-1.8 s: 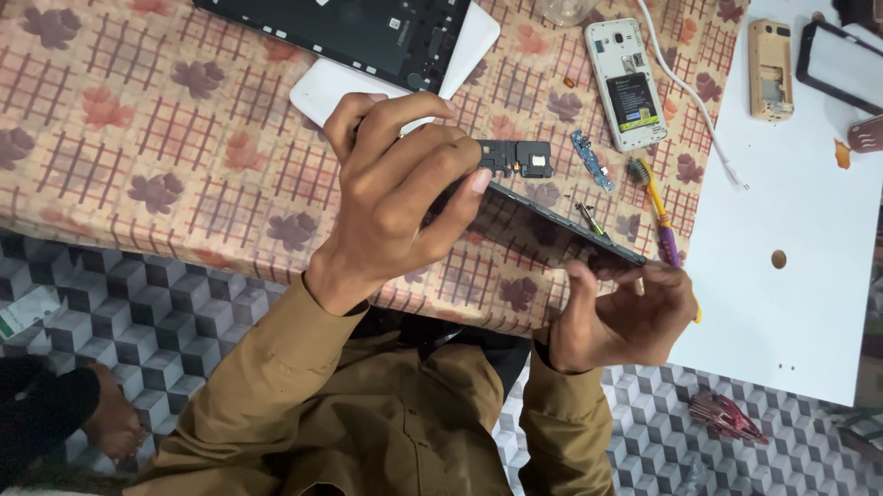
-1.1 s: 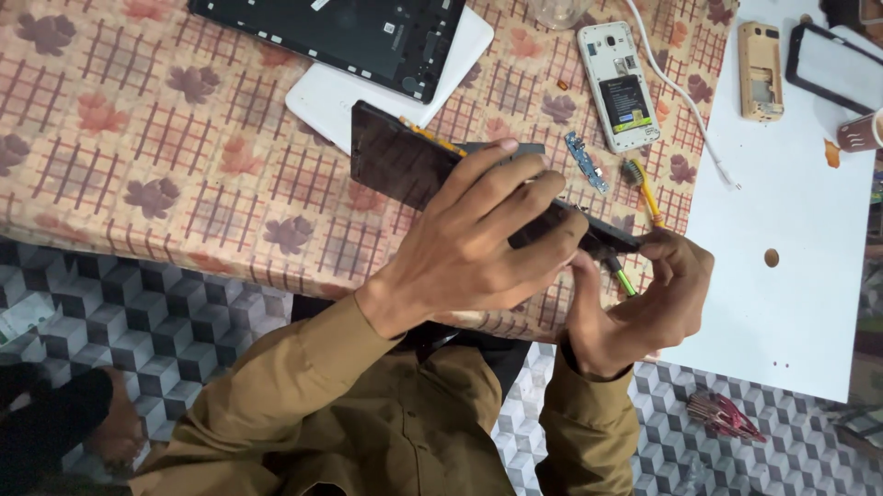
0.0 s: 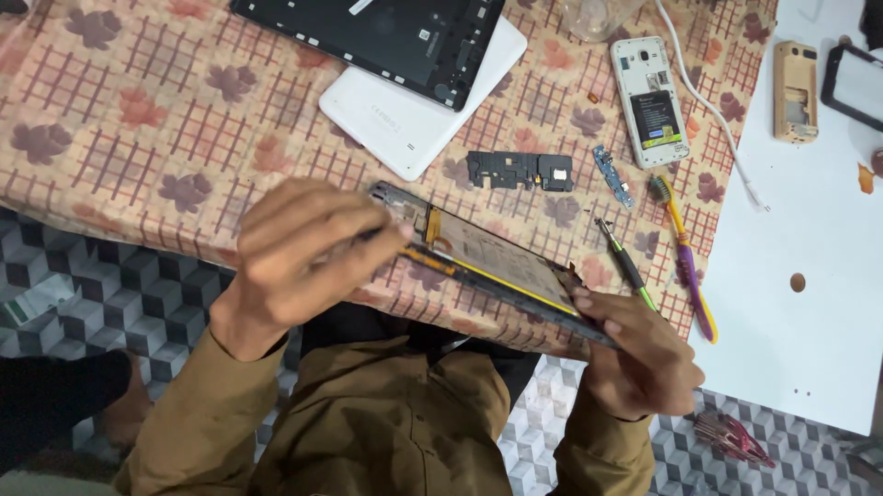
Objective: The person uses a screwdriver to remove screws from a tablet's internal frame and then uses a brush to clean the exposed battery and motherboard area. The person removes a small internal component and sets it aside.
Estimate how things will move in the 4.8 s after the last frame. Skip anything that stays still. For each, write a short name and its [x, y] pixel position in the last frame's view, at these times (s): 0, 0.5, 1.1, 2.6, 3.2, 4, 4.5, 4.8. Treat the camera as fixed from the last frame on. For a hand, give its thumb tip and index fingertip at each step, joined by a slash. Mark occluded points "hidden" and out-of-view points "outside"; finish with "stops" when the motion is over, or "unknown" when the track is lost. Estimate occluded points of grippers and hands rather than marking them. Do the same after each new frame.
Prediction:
yellow and purple toothbrush: [684, 256] [684, 256] [684, 256] [684, 256] [677, 256] [553, 325] [559, 366] [562, 339]
left hand: [405, 234]/[408, 227] [396, 276]/[373, 283] [381, 314]/[386, 310] [516, 339]/[525, 269] [518, 342]/[528, 273] [520, 342]/[526, 267] [521, 337]/[533, 262] [522, 340]/[542, 264]
right hand: [599, 318]/[620, 320] [586, 320]/[600, 336] [526, 358]/[557, 348] [539, 313]/[551, 279] [684, 290]/[695, 272] [558, 371]/[568, 341] [564, 410]/[580, 384] [569, 385]/[583, 355]

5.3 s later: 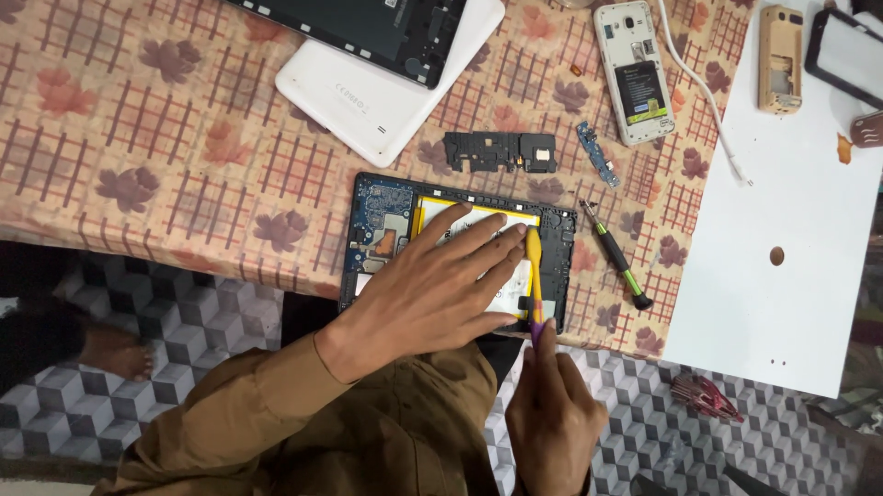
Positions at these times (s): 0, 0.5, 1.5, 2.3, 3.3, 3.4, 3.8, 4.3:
yellow and purple toothbrush: [537, 317] [540, 307] [567, 331] [568, 363] [576, 366] [594, 352] [619, 334] [624, 324]
left hand: [513, 325]/[511, 249] [510, 326]/[510, 250] [488, 345]/[531, 259] [493, 341]/[533, 257] [502, 347]/[532, 254] [499, 345]/[533, 257] [499, 339]/[532, 251] [501, 337]/[536, 249]
right hand: [533, 355]/[548, 325] [533, 340]/[549, 310] [560, 367]/[575, 332] [556, 399]/[570, 359] [606, 394]/[590, 368] [622, 380]/[604, 360] [659, 363]/[636, 333] [671, 342]/[628, 313]

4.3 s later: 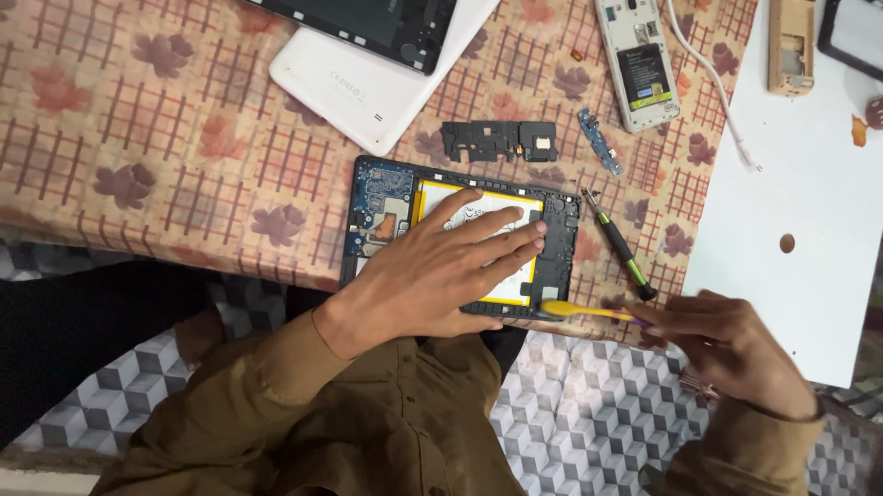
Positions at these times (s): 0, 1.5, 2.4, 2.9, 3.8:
yellow and purple toothbrush: [628, 317] [571, 277] [627, 247] [593, 236] [608, 247]
right hand: [677, 336]/[632, 306] [567, 320]/[579, 285] [652, 287]/[640, 251] [614, 280]/[608, 238] [626, 287]/[622, 244]

